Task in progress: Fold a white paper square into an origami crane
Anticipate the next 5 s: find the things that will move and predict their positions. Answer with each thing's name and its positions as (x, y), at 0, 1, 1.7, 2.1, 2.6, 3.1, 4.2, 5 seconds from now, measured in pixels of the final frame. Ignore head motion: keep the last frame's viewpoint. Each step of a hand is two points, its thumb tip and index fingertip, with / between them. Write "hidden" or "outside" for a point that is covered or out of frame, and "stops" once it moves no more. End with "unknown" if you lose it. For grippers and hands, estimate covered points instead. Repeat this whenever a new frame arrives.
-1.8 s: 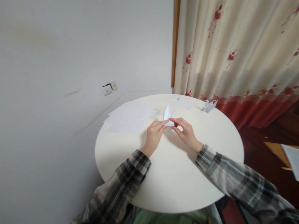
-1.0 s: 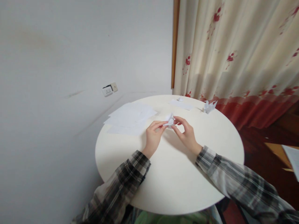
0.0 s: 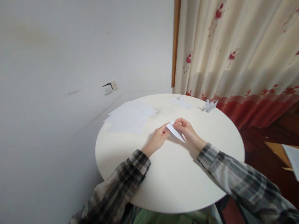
left hand: (172, 130)/(175, 125) (172, 140)/(174, 129) (170, 140)/(171, 141) (172, 140)/(172, 142) (173, 141)/(173, 142) (172, 141)/(172, 142) (172, 142)/(171, 142) (171, 141)/(169, 143)
right hand: (174, 125)/(176, 125) (177, 127)/(178, 127) (178, 146)/(174, 141) (176, 139)/(176, 139) (176, 141)/(173, 139) (175, 140)/(173, 139) (177, 143)/(176, 141) unknown

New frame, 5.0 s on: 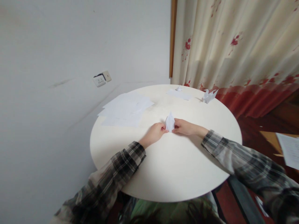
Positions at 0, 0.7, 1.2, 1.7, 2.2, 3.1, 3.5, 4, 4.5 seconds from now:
white paper origami crane: (170, 123) (170, 121) (170, 121) (169, 122) (167, 121) (165, 122) (166, 122) (164, 118) (162, 109)
left hand: (167, 131)/(165, 133) (169, 130)/(168, 131) (169, 130)/(167, 130) (167, 129)/(168, 118) (168, 128)/(169, 129) (169, 131)/(168, 129) (169, 131)/(167, 127) (168, 127)/(162, 115) (164, 117)/(163, 115)

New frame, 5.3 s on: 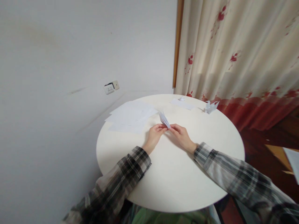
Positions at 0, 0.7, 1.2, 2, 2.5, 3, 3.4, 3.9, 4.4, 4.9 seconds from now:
white paper origami crane: (165, 121) (168, 121) (173, 128) (170, 121) (168, 127) (168, 131) (168, 133) (167, 136) (167, 134) (167, 127)
right hand: (169, 129)/(167, 128) (171, 129)/(169, 128) (173, 130)/(169, 124) (171, 128)/(173, 123) (169, 129)/(172, 132) (169, 130)/(173, 135) (168, 132)/(173, 138) (168, 135)/(172, 140) (169, 134)/(173, 139) (174, 130)/(172, 127)

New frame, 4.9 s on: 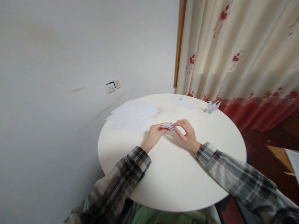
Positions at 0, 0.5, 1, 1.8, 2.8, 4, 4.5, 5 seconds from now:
white paper origami crane: (168, 127) (169, 129) (169, 128) (168, 129) (172, 136) (169, 129) (169, 132) (169, 133)
left hand: (172, 129)/(171, 125) (172, 131)/(174, 129) (172, 129)/(173, 127) (171, 130)/(172, 128) (175, 132)/(171, 136) (169, 127)/(168, 132) (165, 123)/(168, 125) (166, 123)/(169, 124)
right hand: (175, 129)/(173, 127) (174, 130)/(171, 128) (174, 128)/(173, 128) (173, 126)/(173, 128) (173, 126)/(172, 127) (171, 127)/(172, 129) (170, 130)/(173, 133) (170, 131)/(173, 134)

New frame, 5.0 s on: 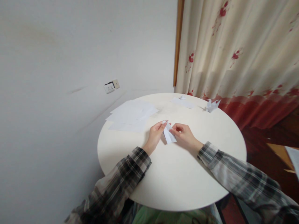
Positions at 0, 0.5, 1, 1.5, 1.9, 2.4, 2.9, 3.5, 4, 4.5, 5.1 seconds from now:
white paper origami crane: (169, 133) (172, 127) (171, 121) (171, 120) (172, 120) (171, 125) (172, 124) (173, 122) (170, 128) stops
left hand: (166, 122)/(169, 124) (173, 128)/(169, 133) (171, 125)/(169, 134) (170, 126)/(168, 134) (170, 127)/(168, 131) (169, 128)/(167, 125) (168, 125)/(168, 125) (168, 125)/(167, 121) (166, 127)/(166, 126) (169, 131)/(168, 129) (166, 129)/(165, 129)
right hand: (170, 130)/(173, 134) (173, 125)/(175, 128) (171, 126)/(176, 133) (172, 127)/(177, 136) (172, 127)/(175, 135) (174, 126)/(173, 127) (173, 127)/(170, 126) (175, 124)/(173, 124) (175, 123)/(173, 124) (174, 125)/(175, 124) (174, 128)/(177, 129)

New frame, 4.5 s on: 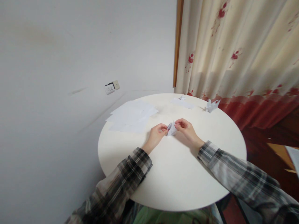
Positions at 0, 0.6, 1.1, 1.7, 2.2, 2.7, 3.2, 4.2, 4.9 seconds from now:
left hand: (169, 131)/(168, 129) (166, 129)/(165, 129) (165, 127)/(162, 128) (168, 129)/(168, 126) (167, 131)/(171, 128) (169, 133)/(171, 132) (169, 133)/(167, 133) stops
right hand: (175, 126)/(175, 124) (174, 128)/(177, 129) (176, 128)/(178, 129) (174, 128)/(174, 131) (173, 129)/(171, 126) (173, 131)/(173, 132) (174, 131)/(175, 133) (175, 133)/(175, 134) (175, 134)/(175, 135)

